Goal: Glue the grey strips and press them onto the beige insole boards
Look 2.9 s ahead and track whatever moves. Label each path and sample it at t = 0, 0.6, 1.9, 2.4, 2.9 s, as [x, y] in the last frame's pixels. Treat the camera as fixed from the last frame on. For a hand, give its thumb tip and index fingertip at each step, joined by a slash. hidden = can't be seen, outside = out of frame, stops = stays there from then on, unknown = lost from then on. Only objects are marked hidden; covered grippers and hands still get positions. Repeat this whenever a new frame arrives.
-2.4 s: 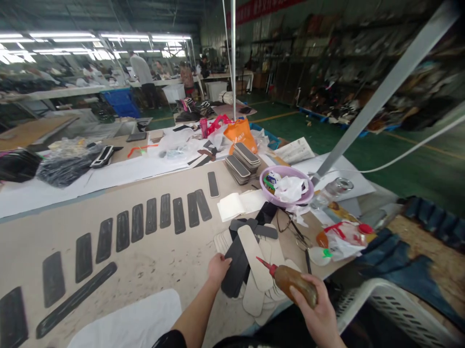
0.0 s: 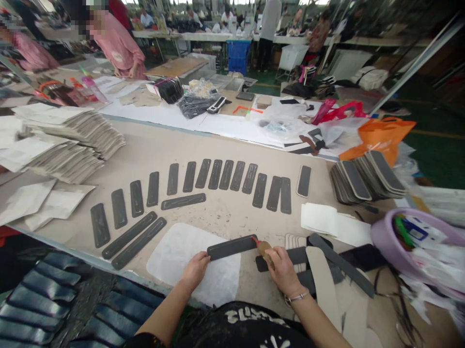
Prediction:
amber glue bottle with red nozzle: [265, 252] [228, 261] [253, 257] [264, 252] [268, 248]
right hand: [270, 259]/[264, 253] [235, 270]/[227, 264] [262, 268]/[254, 259] [268, 258]/[265, 250] [272, 255]/[270, 248]

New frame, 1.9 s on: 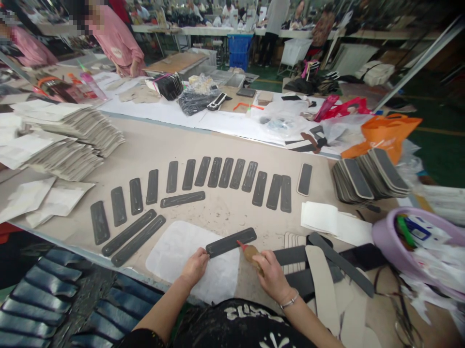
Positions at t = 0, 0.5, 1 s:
amber glue bottle with red nozzle: [252, 255] [264, 251] [268, 247]
right hand: [261, 266]/[253, 258] [268, 257]/[264, 249] [271, 253]/[269, 247]

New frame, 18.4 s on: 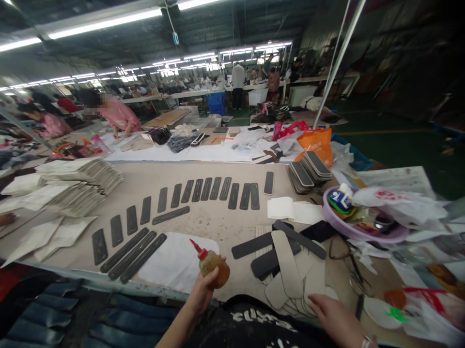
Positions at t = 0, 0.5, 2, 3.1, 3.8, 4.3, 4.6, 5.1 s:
amber glue bottle with red nozzle: [213, 268] [262, 264] [231, 238] [214, 238] [238, 227] [213, 240] [208, 242] [219, 241]
long dark grey strip: [253, 246] [253, 246] [214, 233] stops
left hand: [218, 268]/[220, 256] [264, 284]/[266, 254] [196, 251]/[200, 250] [197, 250]/[200, 253] stops

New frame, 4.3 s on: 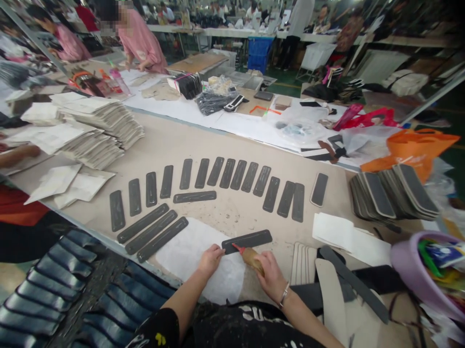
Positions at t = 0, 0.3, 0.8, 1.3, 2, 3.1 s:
amber glue bottle with red nozzle: [251, 258] [244, 257] [258, 260] [286, 256] [279, 254] [264, 257]
right hand: [260, 267]/[255, 258] [252, 266]/[245, 257] [266, 270]/[261, 261] [293, 268]/[288, 258] [286, 266]/[279, 254] [272, 268]/[266, 257]

